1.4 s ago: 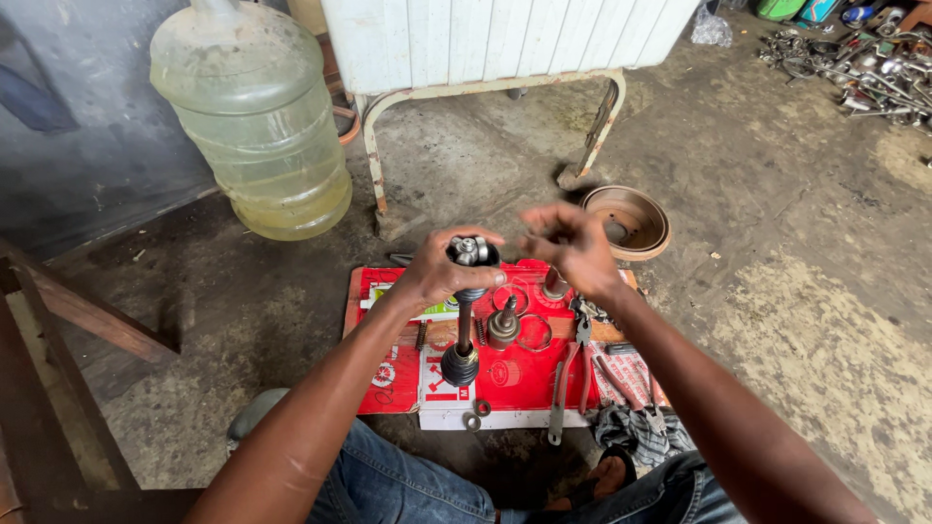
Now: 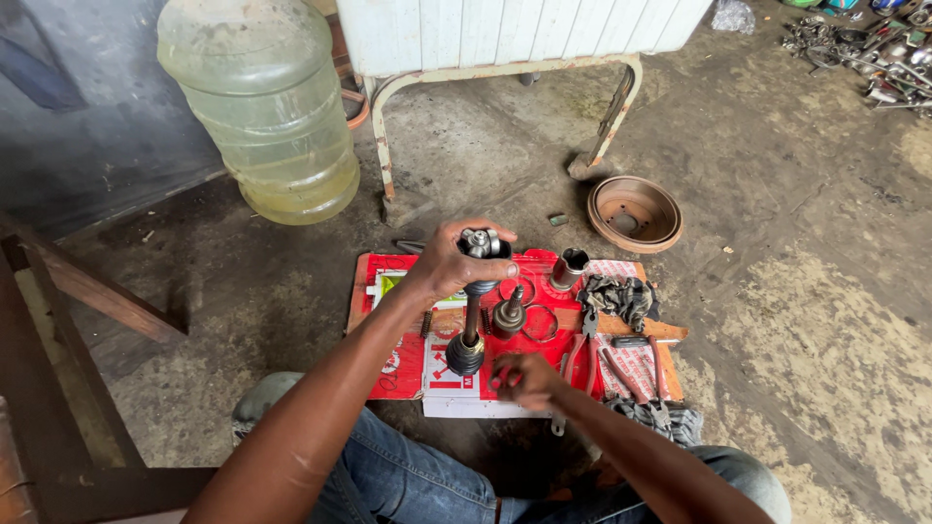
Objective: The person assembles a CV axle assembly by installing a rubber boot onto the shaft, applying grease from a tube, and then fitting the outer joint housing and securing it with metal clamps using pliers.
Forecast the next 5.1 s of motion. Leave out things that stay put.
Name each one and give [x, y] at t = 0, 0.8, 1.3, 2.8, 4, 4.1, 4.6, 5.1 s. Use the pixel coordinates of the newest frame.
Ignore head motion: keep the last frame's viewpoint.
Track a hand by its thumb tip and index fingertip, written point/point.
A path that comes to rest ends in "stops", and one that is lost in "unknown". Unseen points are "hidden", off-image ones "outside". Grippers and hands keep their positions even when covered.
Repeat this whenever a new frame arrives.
small steel roller ring: hidden [518, 217] [486, 228] [485, 229] hidden hidden hidden hidden
small steel roller ring: hidden hidden [519, 215] hidden [499, 263] [501, 262] [484, 263] [488, 262]
left hand: [510, 270]/[511, 244] [519, 283]/[510, 235] [512, 282]/[507, 216] [531, 274]/[520, 214] [541, 284]/[525, 235] [540, 285]/[525, 232] [533, 288]/[516, 236] [528, 299]/[508, 232]
right hand: [502, 394]/[492, 377] [521, 222]/[513, 211] [486, 232]/[469, 222] [549, 213]/[509, 187] [515, 266]/[510, 218] [513, 264]/[509, 222] [513, 270]/[499, 225] [519, 275]/[498, 225]

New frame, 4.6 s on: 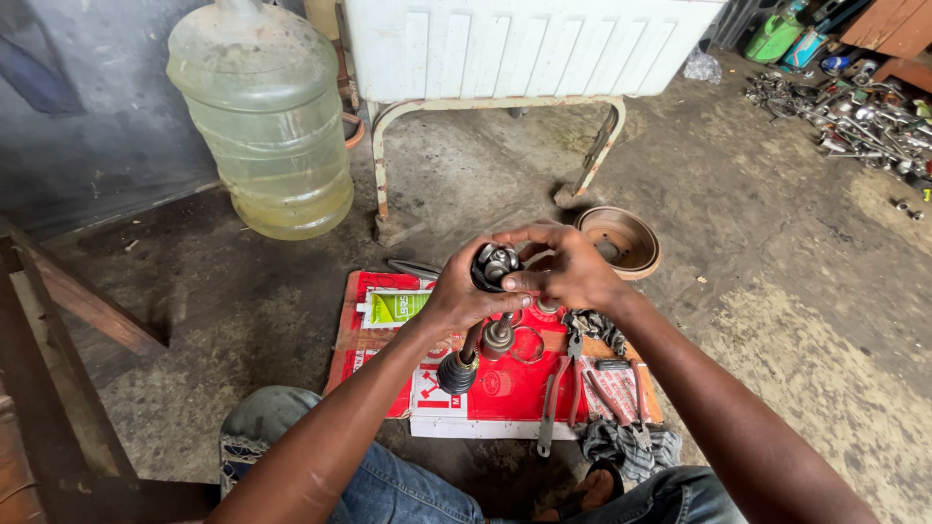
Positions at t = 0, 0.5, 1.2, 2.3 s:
CV axle shaft with black rubber boots: [475, 326] [474, 326] [455, 313] [383, 340]
small steel roller ring: [495, 271] [497, 271] [454, 261] hidden
left hand: [525, 302]/[510, 254] [521, 312]/[502, 249] [491, 292]/[484, 287] [423, 349]/[417, 333]
right hand: [508, 285]/[496, 243] [513, 290]/[494, 243] [537, 310]/[523, 285] [471, 334]/[461, 308]

